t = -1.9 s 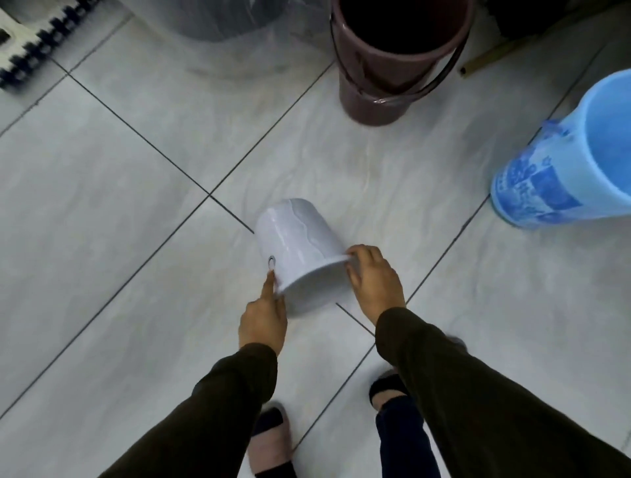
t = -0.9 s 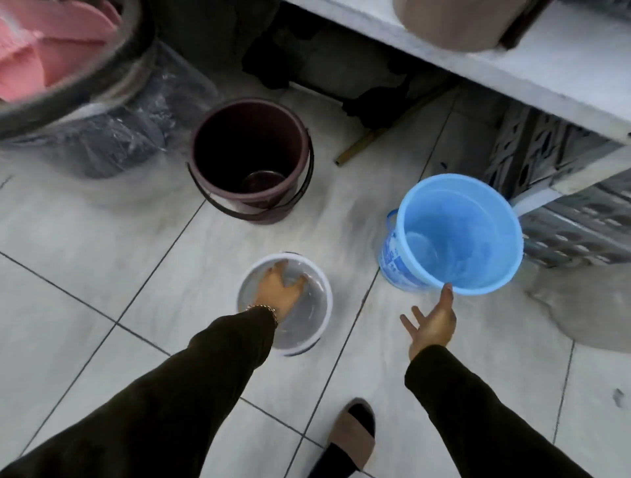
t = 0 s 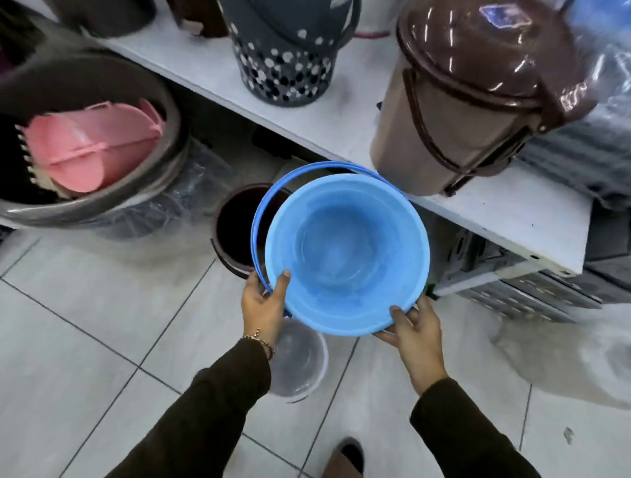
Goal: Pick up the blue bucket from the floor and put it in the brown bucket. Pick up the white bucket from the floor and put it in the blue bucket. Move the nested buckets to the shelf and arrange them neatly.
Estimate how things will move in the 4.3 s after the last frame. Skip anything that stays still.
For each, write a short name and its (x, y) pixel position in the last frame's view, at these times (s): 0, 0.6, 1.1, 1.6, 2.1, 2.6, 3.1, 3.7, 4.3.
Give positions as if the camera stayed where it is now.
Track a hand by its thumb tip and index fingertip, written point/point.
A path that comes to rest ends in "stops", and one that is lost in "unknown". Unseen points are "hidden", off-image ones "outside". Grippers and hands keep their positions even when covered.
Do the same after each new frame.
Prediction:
dark brown bucket: (242, 229) (242, 229) (242, 229) (242, 229) (242, 229) (242, 229) (257, 306) (198, 319) outside
blue bucket: (345, 253) (260, 229) (255, 242) (255, 242) (255, 242) (255, 242) (255, 248) (187, 219) hidden
small white bucket: (295, 359) (295, 359) (295, 359) (300, 354) (259, 225) (255, 240) (252, 250) (185, 224) hidden
left hand: (280, 271)/(274, 268) (211, 249)/(211, 245) (245, 333)/(238, 329) (266, 377)/(266, 361) (220, 265)/(217, 249) (223, 256)/(196, 239) (215, 254)/(206, 253) (104, 227)/(100, 213) unknown
right hand: (389, 304)/(394, 282) (283, 253)/(289, 245) (305, 356)/(334, 358) (321, 388)/(332, 384) (284, 265)/(312, 246) (271, 267)/(302, 257) (271, 280)/(312, 275) (216, 285)/(272, 271) unknown

